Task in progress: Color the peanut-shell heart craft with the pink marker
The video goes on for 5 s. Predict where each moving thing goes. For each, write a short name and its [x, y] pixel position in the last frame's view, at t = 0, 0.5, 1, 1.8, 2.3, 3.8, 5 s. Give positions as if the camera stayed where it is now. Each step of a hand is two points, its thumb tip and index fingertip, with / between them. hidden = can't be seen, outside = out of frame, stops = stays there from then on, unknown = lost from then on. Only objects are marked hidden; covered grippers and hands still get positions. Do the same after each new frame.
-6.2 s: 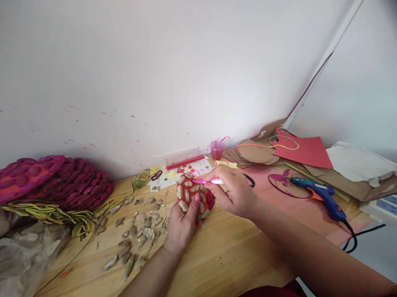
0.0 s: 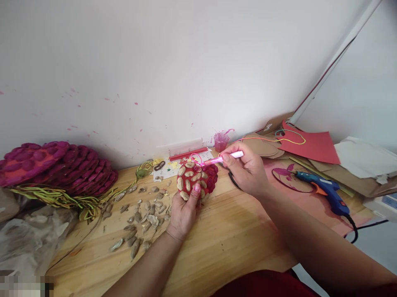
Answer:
pink marker with white barrel: [222, 158] [221, 161] [223, 156] [222, 136] [221, 137] [222, 160] [228, 163]
right hand: [223, 155]/[223, 158] [224, 155]/[223, 159] [225, 151]/[225, 156] [221, 135]/[221, 135] [219, 136]/[220, 138] [222, 156]/[222, 157] [228, 163]/[228, 162]

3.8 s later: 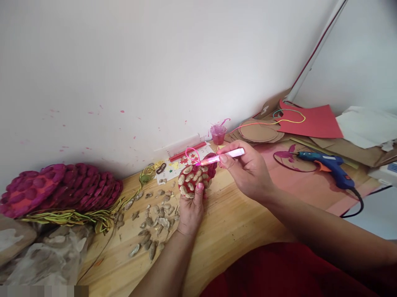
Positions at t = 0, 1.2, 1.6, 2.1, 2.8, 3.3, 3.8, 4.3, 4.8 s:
right hand: [220, 155]/[220, 154] [227, 159]/[226, 158] [226, 161]/[227, 159] [226, 160]/[226, 159] [225, 162]/[225, 161] [225, 161]/[224, 160] [222, 163]/[224, 162] [226, 159]/[226, 158] [227, 158]/[228, 159]

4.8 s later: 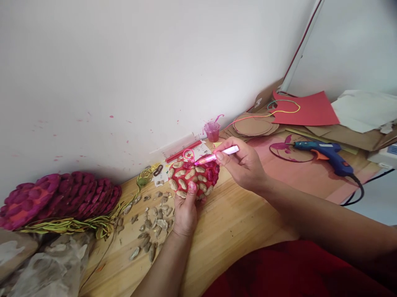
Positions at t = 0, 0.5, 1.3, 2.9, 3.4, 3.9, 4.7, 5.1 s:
peanut-shell heart craft: [193, 177] [195, 178] [194, 178] [196, 182] [197, 183] stops
pink marker with white barrel: [216, 156] [218, 155] [217, 156] [211, 168] stops
left hand: [194, 181]/[193, 174] [196, 182]/[196, 174] [194, 181]/[193, 175] [195, 182]/[197, 175] [197, 181]/[200, 176] stops
right hand: [215, 154]/[218, 155] [216, 155]/[218, 154] [216, 157]/[217, 156] [210, 170]/[209, 169] [208, 171]/[206, 173] [210, 171]/[209, 174] stops

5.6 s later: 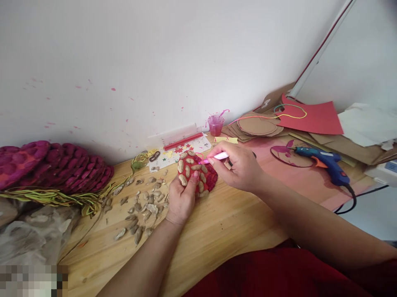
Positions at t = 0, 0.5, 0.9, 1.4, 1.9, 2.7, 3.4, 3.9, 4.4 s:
pink marker with white barrel: [213, 158] [217, 159] [215, 157] [218, 154] [217, 154] [216, 153] [216, 152] [219, 150] [219, 150]
left hand: [200, 171]/[200, 170] [201, 173]/[201, 171] [200, 172]/[200, 171] [193, 171]/[197, 167] [193, 170]/[195, 164] stops
right hand: [212, 159]/[212, 160] [212, 159]/[215, 160] [212, 157]/[213, 159] [214, 153]/[215, 155] [213, 154]/[214, 154] [214, 153]/[215, 154] [213, 150]/[217, 153] [217, 147]/[220, 150] [217, 149]/[219, 151]

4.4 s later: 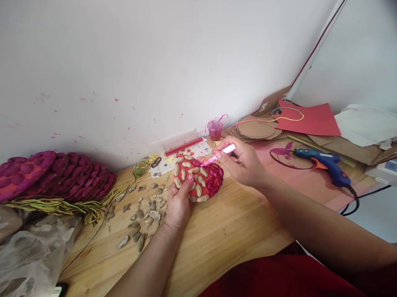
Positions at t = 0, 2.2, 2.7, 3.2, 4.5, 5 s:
peanut-shell heart craft: [198, 179] [215, 190] [213, 190] [213, 190] [209, 186] [193, 170]
pink marker with white barrel: [218, 155] [231, 140] [224, 145] [227, 143] [235, 133] [220, 112]
left hand: [195, 174]/[194, 168] [208, 209]/[206, 198] unknown
right hand: [216, 153]/[218, 156] [230, 133]/[232, 138] [222, 136]/[229, 140] [224, 133]/[229, 139] [238, 124]/[240, 131] [217, 111]/[219, 113]

